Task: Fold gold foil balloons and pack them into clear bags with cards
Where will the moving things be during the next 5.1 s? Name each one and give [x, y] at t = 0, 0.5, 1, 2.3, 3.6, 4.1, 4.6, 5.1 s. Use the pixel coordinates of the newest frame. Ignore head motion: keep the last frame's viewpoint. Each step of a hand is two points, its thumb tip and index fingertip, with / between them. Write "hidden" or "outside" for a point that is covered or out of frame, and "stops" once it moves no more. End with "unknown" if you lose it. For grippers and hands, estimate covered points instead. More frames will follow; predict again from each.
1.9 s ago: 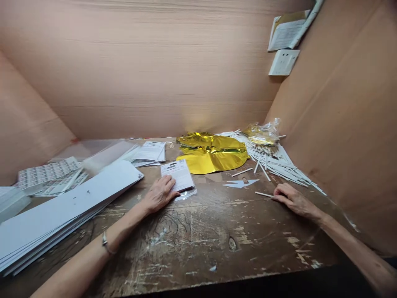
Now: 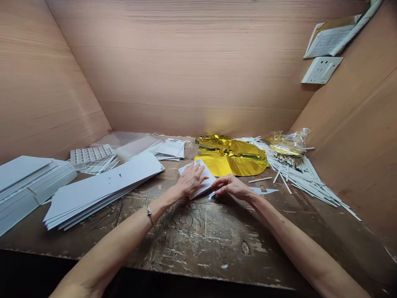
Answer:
bagged white card packet: [198, 178] [199, 180] hidden [197, 182] [198, 170] [190, 167] [189, 175] [190, 180]
right hand: [217, 194]/[213, 189] [215, 193]/[218, 193] [218, 193]/[215, 191] [213, 197]/[212, 198] [214, 196]/[218, 196] [223, 239]/[220, 239] [219, 186]/[210, 182] [208, 186]/[208, 191]

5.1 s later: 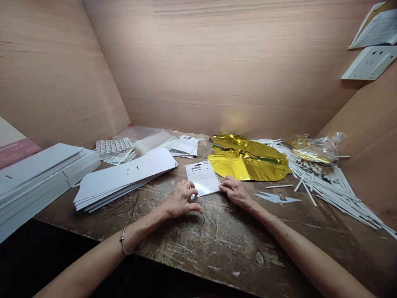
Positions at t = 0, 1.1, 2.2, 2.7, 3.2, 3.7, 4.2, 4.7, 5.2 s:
bagged white card packet: [203, 178] [206, 172] [191, 145] stops
gold foil balloon: [250, 166] [250, 166] [250, 166] [250, 166] [250, 166] [250, 166] [248, 160] [256, 165] [262, 162]
left hand: [201, 202]/[197, 198] [198, 183]/[194, 174] [182, 145]/[181, 146] [189, 172]/[188, 177] [210, 166]/[208, 170] [250, 174]/[250, 168] [255, 172]/[254, 163] [270, 157]/[268, 161] [270, 151]/[270, 155]
right hand: [221, 186]/[221, 192] [219, 183]/[222, 181] [197, 147]/[200, 149] [192, 199]/[191, 187] [151, 291]/[150, 276] [270, 162]/[269, 158] [271, 156]/[270, 158] [294, 158]/[291, 161] [291, 149]/[293, 156]

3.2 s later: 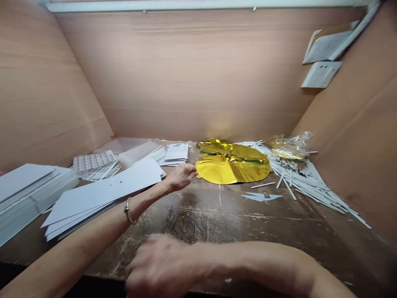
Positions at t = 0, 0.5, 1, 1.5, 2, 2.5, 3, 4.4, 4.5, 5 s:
gold foil balloon: [233, 169] [233, 169] [234, 163] [241, 167] [246, 164] [245, 165] [245, 165] [235, 150] [238, 148] [228, 138]
left hand: [197, 173]/[196, 177] [236, 176]/[236, 171] [241, 174]/[239, 166] [254, 158]/[252, 162] [253, 153]/[253, 156] [251, 152]/[251, 155] [252, 152]/[253, 155] [233, 132]/[231, 135] [233, 133]/[232, 135] [220, 124]/[217, 127]
right hand: outside [254, 163]/[253, 159] [254, 158]/[254, 159] [274, 157]/[271, 160] [270, 149]/[273, 156] [262, 148]/[266, 151] [264, 149]/[266, 152] [265, 133]/[264, 140] [255, 124]/[255, 134] [225, 107]/[234, 112]

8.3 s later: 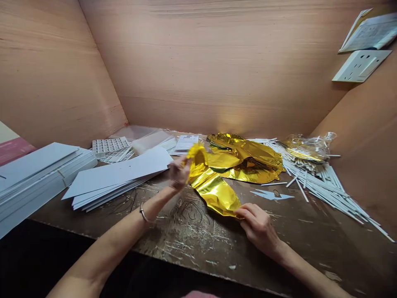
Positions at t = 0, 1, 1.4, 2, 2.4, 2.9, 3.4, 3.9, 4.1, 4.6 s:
gold foil balloon: [212, 187] [214, 196] [215, 192] [216, 181] [219, 181] [225, 183] [216, 185] [186, 196] [189, 193] [190, 185]
left hand: [191, 161]/[194, 161] [215, 222]/[216, 208] [213, 206]/[210, 205] [212, 208]/[215, 192] [208, 194]/[212, 187] [220, 191]/[221, 184] [209, 187]/[207, 187] [177, 187]/[175, 185] [152, 179]/[151, 169] [148, 175]/[149, 178]
right hand: [243, 217]/[236, 216] [203, 185]/[204, 187] [201, 185]/[200, 183] [218, 208]/[211, 202] [229, 192]/[226, 193] [229, 186]/[232, 183] [222, 192]/[218, 185] [196, 189]/[200, 195] [198, 187]/[204, 192] [201, 181]/[206, 186]

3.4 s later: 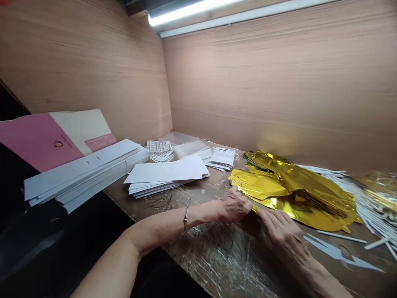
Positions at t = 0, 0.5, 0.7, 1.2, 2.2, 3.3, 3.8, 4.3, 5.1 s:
gold foil balloon: [254, 210] [220, 212] [222, 209] [226, 202] [233, 213] hidden hidden hidden hidden
white fold-over card: [166, 171] [166, 171] [166, 171] [166, 168] [211, 198] [238, 212] [240, 212] [223, 195] [250, 162]
clear plastic bag: hidden hidden hidden hidden hidden hidden hidden [193, 145] [220, 177]
left hand: [245, 210]/[243, 209] [212, 199]/[209, 196] [188, 184]/[188, 174] [186, 179]/[186, 182] [201, 185]/[199, 182] [227, 197]/[222, 187] [228, 193]/[228, 191] [196, 149]/[196, 148] [228, 172]/[230, 171]
right hand: [263, 221]/[257, 211] [231, 208]/[235, 215] [233, 205]/[239, 213] [239, 200]/[242, 208] [243, 213]/[248, 216] [239, 209]/[241, 207] [246, 203]/[245, 205] [233, 197]/[232, 202] [257, 167]/[254, 167]

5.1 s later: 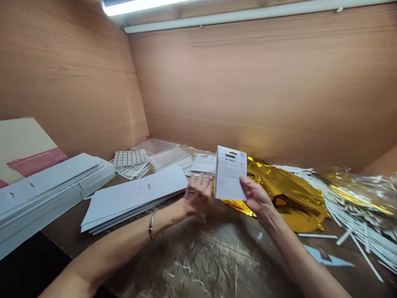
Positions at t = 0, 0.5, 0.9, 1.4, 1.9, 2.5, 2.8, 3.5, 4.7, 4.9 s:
white fold-over card: [231, 174] [237, 179] [235, 179] [241, 262] [233, 224] [230, 210] [229, 207] [223, 207] [223, 192] [223, 193]
clear plastic bag: [202, 192] [213, 191] [217, 216] [214, 204] [218, 205] [230, 218] [229, 211] [224, 214] [224, 196] [224, 197]
white straw: hidden hidden hidden hidden hidden hidden hidden hidden [261, 212] [254, 205]
left hand: [209, 186]/[212, 184] [217, 194]/[211, 186] [223, 214]/[221, 217] [214, 200]/[214, 207] [213, 202]/[214, 205] [223, 211]/[227, 204] [220, 218]/[223, 210] [219, 206]/[207, 196] [221, 206]/[222, 205] [222, 205]/[223, 204]
right hand: [239, 178]/[236, 177] [247, 181]/[244, 181] [248, 179]/[246, 177] [253, 249]/[253, 249] [244, 220]/[242, 222] [245, 210]/[240, 206] [237, 222]/[233, 219] [295, 212]/[297, 205] [284, 219]/[279, 212] [270, 214]/[263, 208]

